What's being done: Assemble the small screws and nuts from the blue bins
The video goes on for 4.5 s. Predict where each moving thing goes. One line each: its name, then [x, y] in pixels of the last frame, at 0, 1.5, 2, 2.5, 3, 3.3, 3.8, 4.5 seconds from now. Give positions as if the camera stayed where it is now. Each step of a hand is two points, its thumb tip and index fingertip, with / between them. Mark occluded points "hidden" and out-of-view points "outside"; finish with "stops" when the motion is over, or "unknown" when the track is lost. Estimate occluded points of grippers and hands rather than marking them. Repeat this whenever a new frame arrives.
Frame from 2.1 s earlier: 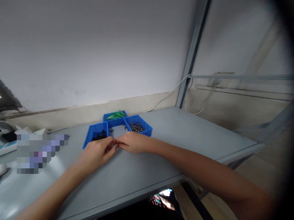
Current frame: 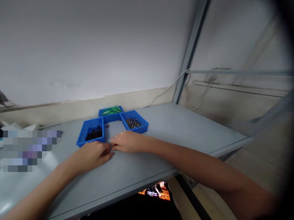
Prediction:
small black screw: [112, 149] [114, 145] [116, 146] [113, 143] [112, 143] stops
left hand: [113, 153]/[108, 157] [114, 147]/[109, 152] [116, 150]/[115, 154] [113, 146]/[108, 150] stops

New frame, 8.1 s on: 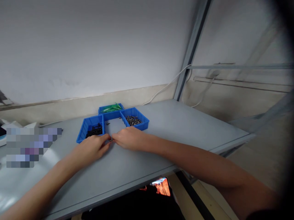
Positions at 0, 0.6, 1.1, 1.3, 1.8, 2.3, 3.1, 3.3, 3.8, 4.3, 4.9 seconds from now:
left hand: [110, 143]/[108, 146] [111, 142]/[108, 145] [111, 142]/[109, 143] [111, 141]/[109, 142] [110, 142]/[108, 144] [110, 143]/[108, 146] [111, 141]/[109, 142] [111, 141]/[110, 140] [112, 145]/[111, 148] [112, 142]/[109, 146] [112, 149]/[107, 152]
right hand: [115, 140]/[117, 140] [115, 140]/[117, 139] [118, 140]/[117, 139] [117, 140]/[116, 139] [114, 139]/[117, 139] [114, 139]/[117, 139] [115, 140]/[115, 143] [115, 140]/[116, 143] [115, 142]/[118, 142] [115, 140]/[116, 143] [130, 114]/[133, 117]

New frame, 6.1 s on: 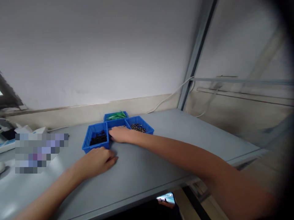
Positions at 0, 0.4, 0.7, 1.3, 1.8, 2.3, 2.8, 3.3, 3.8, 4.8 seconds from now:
small black screw with nut: [111, 131] [111, 141] [116, 142] [116, 143] [118, 146] [114, 139] [113, 140] [115, 141] stops
left hand: [117, 157]/[110, 166] [116, 154]/[113, 160] [116, 149]/[114, 151] [114, 147]/[113, 150] [115, 151]/[115, 153] [112, 143]/[111, 145] [111, 144]/[112, 145] [111, 144]/[110, 147] [112, 145]/[112, 145] [115, 147]/[115, 147]
right hand: [112, 137]/[112, 137] [116, 144]/[115, 146] [117, 143]/[115, 144] [118, 144]/[117, 148] [122, 150]/[121, 154] [117, 140]/[116, 138] [115, 143]/[116, 141] [117, 143]/[120, 147] [119, 145]/[120, 145] [118, 146]/[121, 146]

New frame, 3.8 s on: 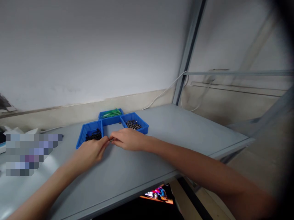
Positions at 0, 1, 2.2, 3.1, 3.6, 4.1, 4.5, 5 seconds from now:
small black screw with nut: [110, 139] [111, 141] [111, 143] [111, 145] [110, 145] [110, 145] [111, 142] [110, 142]
left hand: [107, 144]/[108, 143] [110, 144]/[110, 144] [109, 147]/[108, 147] [110, 149]/[107, 149] [109, 148]/[106, 149] [109, 148]/[108, 147] [110, 144]/[107, 146] [109, 145]/[109, 144]
right hand: [113, 143]/[115, 143] [113, 144]/[116, 143] [115, 144]/[117, 149] [116, 147]/[117, 148] [114, 145]/[116, 147] [113, 146]/[116, 148] [116, 146]/[115, 146] [114, 143]/[116, 142]

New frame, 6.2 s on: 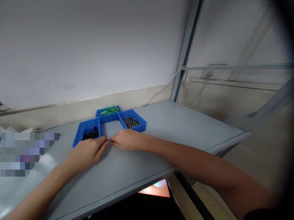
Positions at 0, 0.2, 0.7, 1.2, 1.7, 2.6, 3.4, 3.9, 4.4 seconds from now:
small black screw with nut: [109, 141] [109, 139] [112, 142] [109, 138] [113, 143] [115, 144] [115, 145] stops
left hand: [107, 143]/[105, 146] [107, 142]/[104, 147] [110, 144]/[107, 149] [107, 141]/[103, 145] [112, 147]/[115, 148] [114, 149]/[115, 152] stops
right hand: [113, 143]/[115, 143] [113, 144]/[115, 143] [114, 145]/[113, 143] [114, 145]/[113, 142] [113, 146]/[112, 143] [115, 144]/[109, 139] [119, 144]/[118, 145] stops

